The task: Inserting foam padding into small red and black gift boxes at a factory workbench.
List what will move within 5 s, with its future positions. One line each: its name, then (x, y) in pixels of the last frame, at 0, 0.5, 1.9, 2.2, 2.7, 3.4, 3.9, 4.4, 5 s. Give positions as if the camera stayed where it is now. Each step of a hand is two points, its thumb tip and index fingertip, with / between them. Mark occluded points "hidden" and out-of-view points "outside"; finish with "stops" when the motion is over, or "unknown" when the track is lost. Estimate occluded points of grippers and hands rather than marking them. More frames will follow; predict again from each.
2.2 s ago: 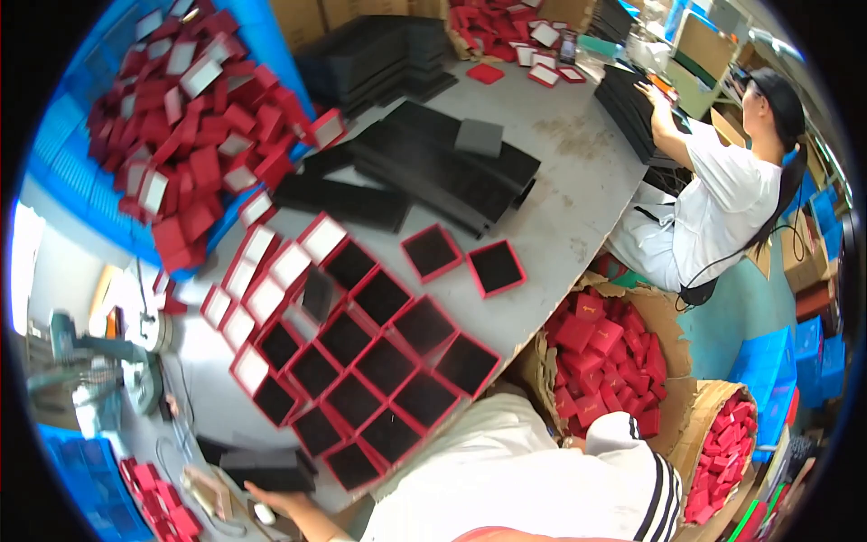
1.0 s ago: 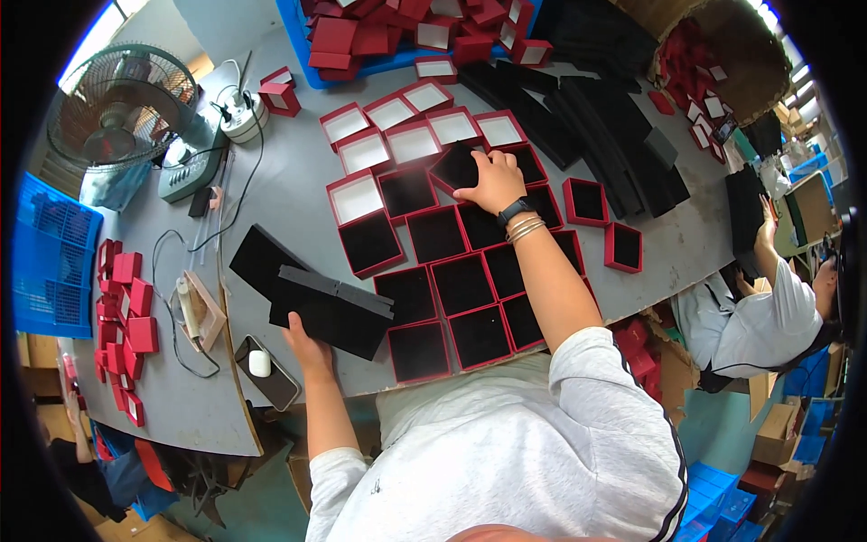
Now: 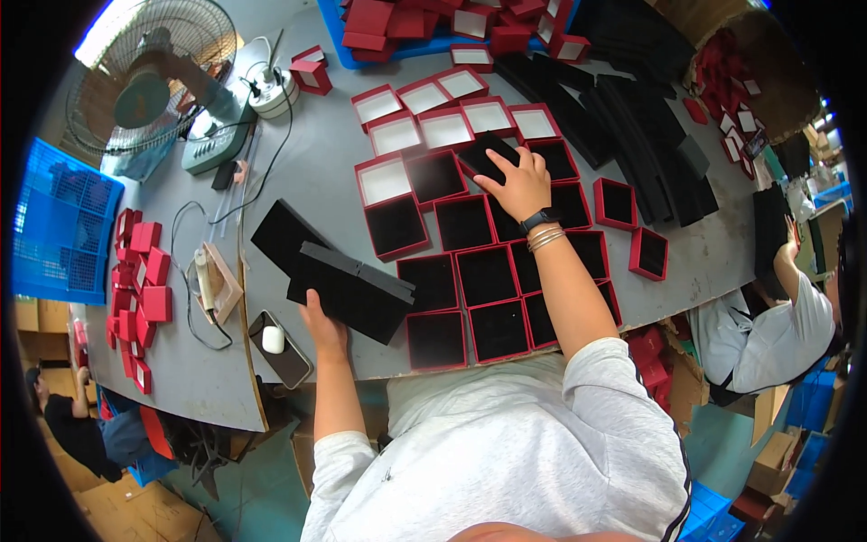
stack of black foam pads: (339, 280) (340, 280) (336, 280) (336, 279) (314, 307) (395, 316) (473, 375) (264, 247) (328, 208)
black foam pad: hidden hidden hidden hidden hidden hidden (520, 295) (571, 134) (537, 126)
left hand: (305, 290)/(314, 271) (307, 290)/(315, 272) (307, 288)/(311, 268) (306, 288)/(312, 268) (286, 307)/(307, 280) (359, 328)/(367, 296) (463, 396)/(449, 330) (254, 234)/(267, 203) (286, 204)/(318, 185)
right hand: (479, 179)/(491, 150) (476, 194)/(485, 154) (476, 168)/(486, 140) (560, 163)/(570, 141) (610, 277)/(622, 262) (567, 319)/(569, 288) (550, 291)/(548, 266) (586, 124)/(583, 106) (546, 107)/(550, 100)

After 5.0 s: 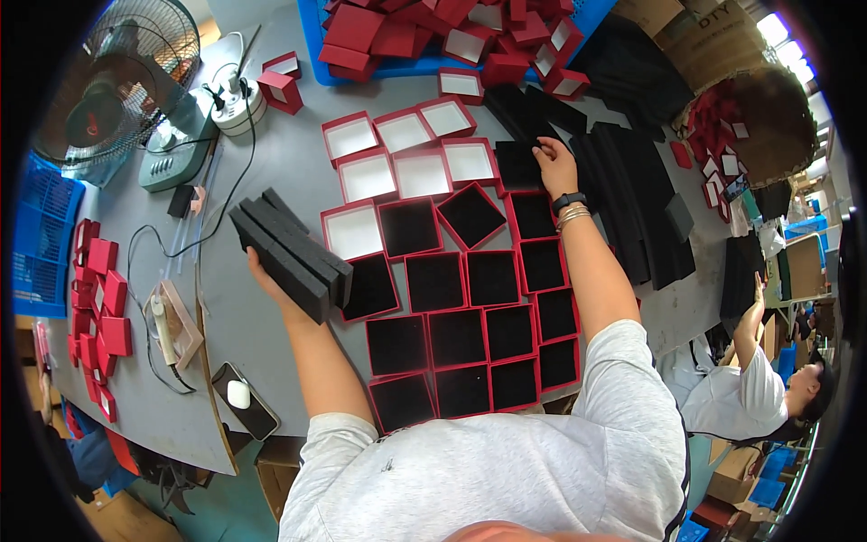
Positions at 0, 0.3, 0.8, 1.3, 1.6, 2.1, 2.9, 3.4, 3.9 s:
black foam pad: (519, 164) (511, 167) (509, 173) (507, 172) (510, 172) (515, 176) (512, 179) (505, 185) (512, 188)
red gift box: (516, 171) (516, 171) (516, 171) (516, 171) (511, 173) (515, 177) (511, 181) (505, 187) (511, 190)
red gift box: (421, 173) (421, 173) (421, 173) (421, 173) (421, 173) (421, 173) (421, 173) (421, 173) (397, 177)
right hand: (532, 147)/(537, 138) (525, 152)/(532, 142) (505, 181)/(518, 155) (497, 186)/(510, 154) (490, 201)/(504, 167) (511, 208)/(513, 188) (501, 210)/(500, 190) (496, 198)/(494, 181) (414, 169)/(422, 160)

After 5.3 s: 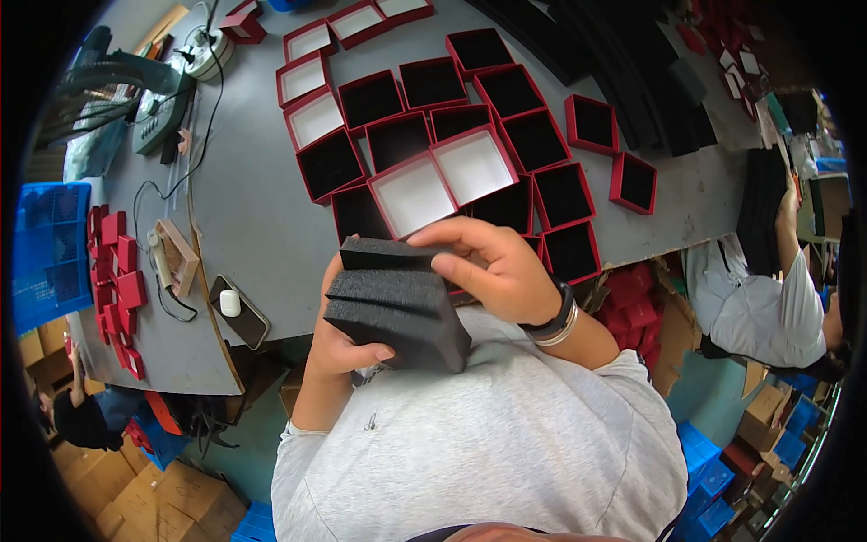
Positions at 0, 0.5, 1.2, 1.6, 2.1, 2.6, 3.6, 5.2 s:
stack of black foam pads: (396, 304) (292, 306) (352, 262) (350, 256) (343, 259) (343, 260) (355, 286) (453, 303)
black foam pad: (393, 252) (429, 170) (406, 196) (399, 197) (397, 202) (400, 195) stops
left hand: (388, 353)/(360, 236) (250, 326)/(264, 243) (303, 265)/(332, 210) (298, 254)/(329, 206) (288, 261)/(320, 205) (292, 265)/(320, 205) (318, 304)/(339, 243) (438, 351)/(428, 268)
right hand: (429, 267)/(408, 236) (474, 166)/(465, 140) (412, 160)/(410, 145) (425, 216)/(422, 186) (417, 247)/(417, 205) (386, 260)/(365, 211) (400, 262)/(386, 229) (498, 324)/(475, 263)

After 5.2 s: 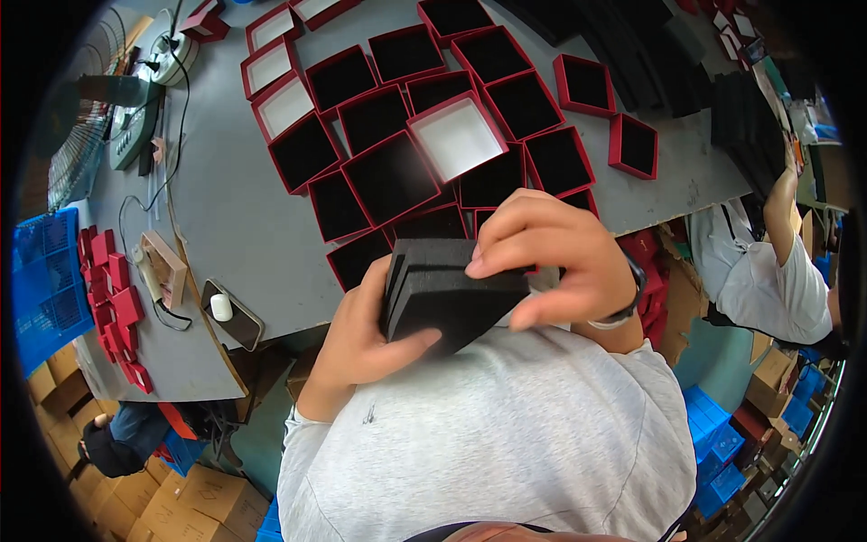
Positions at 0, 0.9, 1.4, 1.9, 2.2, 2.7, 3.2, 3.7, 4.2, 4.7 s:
stack of black foam pads: (447, 291) (409, 295) (440, 285) (432, 291) (401, 287) (320, 242) (323, 237) (337, 237) (315, 237) (300, 242)
red gift box: (458, 137) (458, 137) (458, 137) (458, 137) (458, 137) (435, 147) (434, 145) (436, 147) (438, 148) (467, 141)
black foam pad: (454, 255) (493, 118) (460, 142) (454, 151) (453, 153) (452, 154) (449, 151) (449, 152) (451, 152) (482, 141)
left hand: (434, 343)/(418, 255) (400, 325)/(387, 260) (427, 311)/(420, 258) (416, 319)/(413, 259) (390, 315)/(379, 253) (301, 255)/(293, 213) (307, 247)/(299, 210) (322, 247)/(312, 208) (296, 250)/(286, 211) (284, 255)/(275, 220)
right hand: (495, 319)/(465, 253) (505, 103)/(492, 81) (453, 127)/(447, 105) (441, 214)/(432, 147) (446, 212)/(431, 155) (450, 202)/(433, 155) (452, 181)/(460, 129) (457, 182)/(465, 132) (426, 197)/(424, 141) (444, 186)/(444, 131)

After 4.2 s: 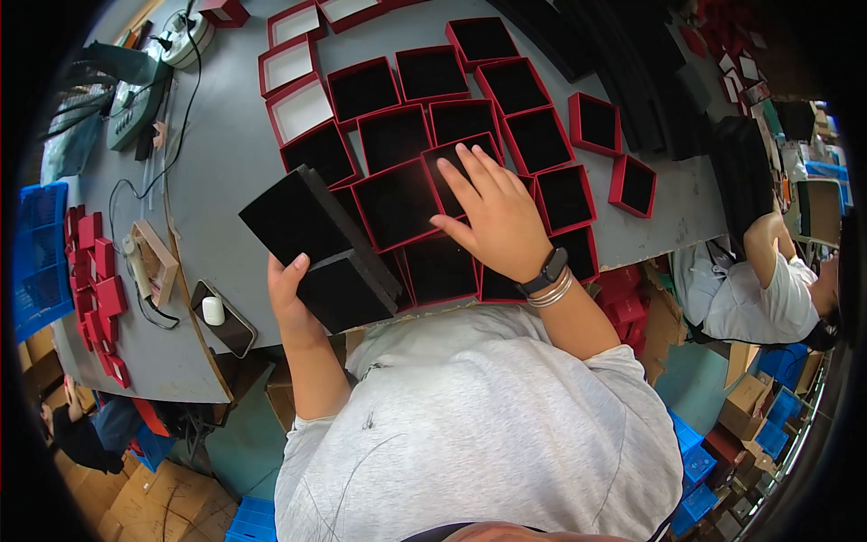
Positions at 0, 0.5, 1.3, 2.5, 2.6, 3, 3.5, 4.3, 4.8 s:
stack of black foam pads: (322, 248) (306, 252) (372, 291) (222, 158) (224, 157) (224, 159) (231, 156) (217, 159) (210, 162)
red gift box: (465, 176) (490, 170) (494, 178) stops
black foam pad: (465, 176) (493, 169) hidden hidden hidden hidden hidden (508, 173) (508, 173)
black foam pad: hidden hidden (399, 156) (299, 115) (302, 115) (303, 116) (303, 115) (491, 13) (661, 198)
red gift box: (299, 110) (299, 110) (299, 110) (299, 110) (299, 110) (299, 110) (298, 115) (476, 19) (651, 198)
red gift box with black foam: (318, 154) (318, 154) (318, 154) (318, 154) (318, 154) (318, 154) (316, 168) (504, 126) (630, 262)
left hand: (304, 260)/(293, 218) (290, 264)/(280, 225) (365, 296)/(355, 254) (200, 167)/(205, 148) (200, 167)/(206, 147) (201, 167)/(208, 148) (203, 166)/(212, 147) (194, 165)/(203, 145) (192, 169)/(201, 154)
right hand: (439, 220)/(444, 165) (457, 210)/(464, 157) (441, 150)/(445, 120) (319, 165)/(298, 111) (321, 167)/(301, 113) (317, 167)/(295, 123) (305, 164)/(290, 140) (505, 71)/(488, 51) (641, 232)/(642, 219)

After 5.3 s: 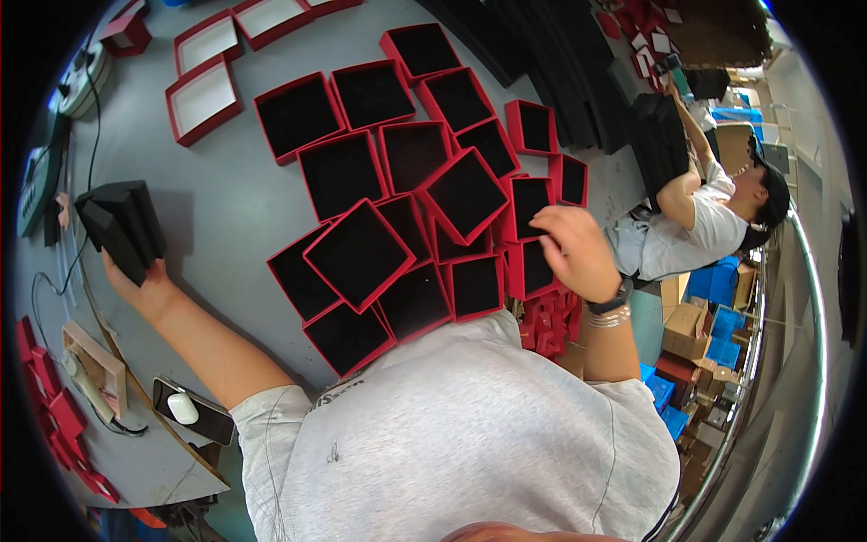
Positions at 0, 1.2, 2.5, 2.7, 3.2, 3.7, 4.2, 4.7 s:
stack of black foam pads: (123, 228) (140, 211) (119, 242) (121, 238) (128, 216) (110, 224) (111, 241) (123, 221)
red gift box: (271, 16) (297, 8) (134, 244) (115, 240) (84, 242) stops
red gift box: (332, 3) outside (295, 235) (256, 222) (228, 231) stops
red gift box: hidden outside (251, 190) (230, 159) (226, 148) (204, 144) stops
black foam pad: hidden hidden hidden hidden hidden (138, 232) (204, 195) (247, 214)
left hand: (105, 240)/(111, 218) (116, 235)/(119, 210) (102, 267)/(102, 244) (103, 263)/(103, 241) (103, 237)/(105, 217) (98, 237)/(93, 218) (91, 264)/(95, 236) (100, 243)/(104, 218)
right hand: (542, 242)/(536, 225) outside (268, 216)/(237, 210) (243, 197)/(207, 189) (253, 177)/(198, 162) (163, 245)/(147, 211) (228, 193)/(217, 163) (260, 197)/(246, 168)

